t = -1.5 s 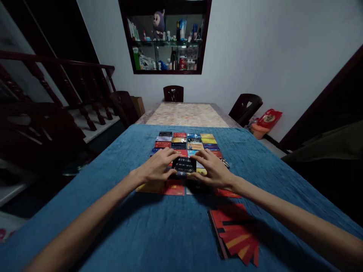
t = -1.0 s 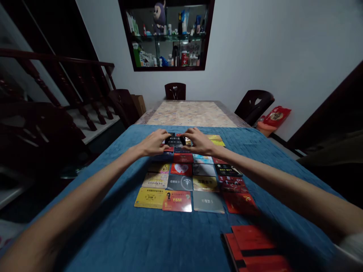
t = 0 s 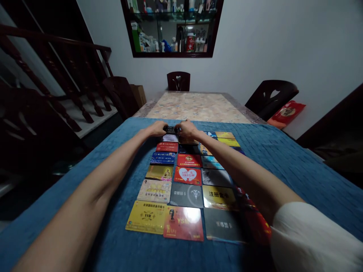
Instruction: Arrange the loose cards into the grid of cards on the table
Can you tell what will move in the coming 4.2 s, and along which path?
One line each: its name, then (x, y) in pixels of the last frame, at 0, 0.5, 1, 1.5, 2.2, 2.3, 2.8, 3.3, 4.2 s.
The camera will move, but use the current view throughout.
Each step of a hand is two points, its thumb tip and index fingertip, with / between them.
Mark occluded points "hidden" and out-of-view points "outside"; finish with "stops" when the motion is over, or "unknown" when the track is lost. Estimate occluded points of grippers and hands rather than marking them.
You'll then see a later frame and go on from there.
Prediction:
left hand: (163, 133)/(168, 131) (163, 134)/(168, 133) (162, 134)/(167, 131) (169, 132)/(170, 133) (204, 180)/(207, 181) (213, 194)/(217, 196) outside outside outside
right hand: (179, 133)/(175, 129) (180, 134)/(175, 130) (180, 134)/(175, 129) (185, 131)/(183, 133) (218, 170)/(215, 172) (227, 180)/(225, 181) (272, 231)/(268, 230) outside outside

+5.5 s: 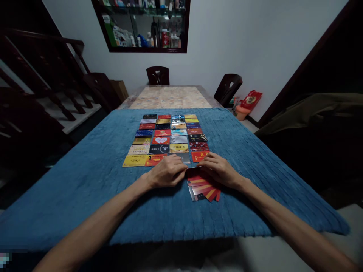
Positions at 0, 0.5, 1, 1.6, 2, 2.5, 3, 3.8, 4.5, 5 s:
red card with gold stripe: (193, 170) (192, 166) (190, 161) (188, 159) (188, 154) (179, 141) (169, 122) (165, 112) (164, 116) (164, 117)
left hand: (186, 171)/(187, 173) (181, 166)/(187, 166) (179, 160)/(186, 158) (176, 158)/(186, 155) (178, 156)/(186, 147) (173, 148)/(177, 134) (164, 128)/(167, 117) (160, 117)/(162, 112) (159, 118)/(162, 116) (158, 120)/(163, 117)
right hand: (202, 167)/(195, 168) (201, 164)/(197, 165) (200, 163)/(194, 154) (196, 161)/(191, 153) (195, 157)/(192, 148) (186, 145)/(184, 135) (175, 127)/(172, 118) (168, 116)/(169, 113) (167, 118)/(166, 116) (168, 119)/(167, 118)

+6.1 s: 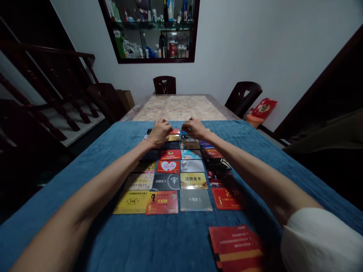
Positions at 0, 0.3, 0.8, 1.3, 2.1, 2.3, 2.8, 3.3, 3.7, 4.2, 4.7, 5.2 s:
red card with gold stripe: (234, 243) (234, 243) (234, 243) (234, 243) (229, 242) (227, 246) (201, 238) (159, 240) stops
red card with gold stripe: hidden hidden hidden hidden hidden hidden (230, 251) (232, 260) (233, 255) (235, 249) (228, 228) (228, 227)
left hand: (171, 131)/(173, 134) (179, 146)/(182, 148) (204, 193)/(209, 195) outside/(254, 264) outside/(232, 269) outside (203, 269)/(201, 269) outside/(224, 255) outside/(225, 257) (230, 261)/(230, 254) (215, 235)/(220, 234) (211, 234)/(221, 230)
right hand: (183, 129)/(182, 131) (188, 140)/(188, 142) (218, 176)/(215, 176) (232, 211)/(228, 211) (242, 252)/(228, 231) (246, 265)/(226, 229) (244, 255)/(233, 231) outside/(224, 231) outside/(232, 236) (246, 253)/(235, 239) (243, 225)/(237, 231) (244, 226)/(234, 226)

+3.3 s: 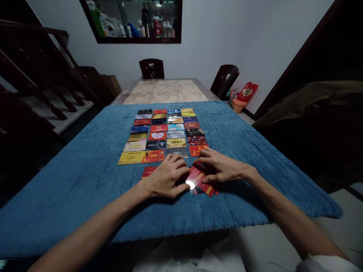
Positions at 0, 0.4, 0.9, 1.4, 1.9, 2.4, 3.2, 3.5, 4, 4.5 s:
red card with gold stripe: (195, 177) (196, 175) (197, 170) (195, 163) (195, 162) (190, 155) (185, 148) (179, 140) (169, 120) (160, 108)
left hand: (190, 186)/(191, 175) (196, 186)/(192, 177) (192, 173)/(194, 173) (185, 164)/(190, 166) (183, 165)/(190, 164) (179, 157)/(183, 156) (175, 152)/(181, 145) (174, 149)/(179, 135) (164, 130)/(169, 118) (157, 115)/(160, 107)
right hand: (201, 182)/(193, 167) (200, 180)/(197, 168) (200, 168)/(199, 168) (204, 160)/(200, 164) (204, 160)/(198, 162) (198, 160)/(191, 147) (197, 153)/(188, 141) (191, 146)/(183, 133) (175, 129)/(171, 118) (166, 115)/(164, 108)

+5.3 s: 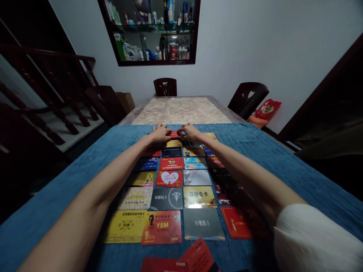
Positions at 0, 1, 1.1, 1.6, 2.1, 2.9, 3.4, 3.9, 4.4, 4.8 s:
black card with white text: outside outside outside outside outside outside outside outside outside (216, 255)
left hand: (170, 138)/(171, 136) (169, 137)/(172, 134) (168, 136)/(172, 133) (172, 145)/(176, 142) (176, 172)/(182, 167) (193, 263)/(203, 253) outside outside outside outside
right hand: (179, 137)/(177, 135) (179, 137)/(177, 135) (180, 136)/(178, 134) (187, 139)/(183, 139) (192, 155)/(191, 157) (208, 232)/(205, 231) (224, 240)/(219, 237) (222, 240)/(217, 236) (223, 243)/(217, 241) outside/(221, 266)

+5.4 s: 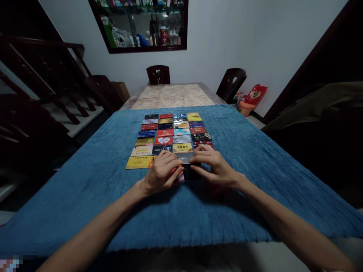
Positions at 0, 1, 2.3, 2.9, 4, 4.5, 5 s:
black card with white text: (191, 172) (184, 159) (180, 158) (178, 154) (156, 118) (153, 116) (153, 117)
left hand: (182, 168)/(185, 167) (173, 164)/(179, 158) (168, 160)/(175, 150) (169, 160)/(176, 144) (147, 123)/(152, 115) (145, 119)/(150, 114) (146, 120)/(150, 118)
right hand: (191, 166)/(186, 166) (196, 157)/(192, 153) (193, 159)/(184, 149) (188, 157)/(181, 144) (161, 121)/(159, 114) (157, 117)/(155, 113) (158, 118)/(155, 116)

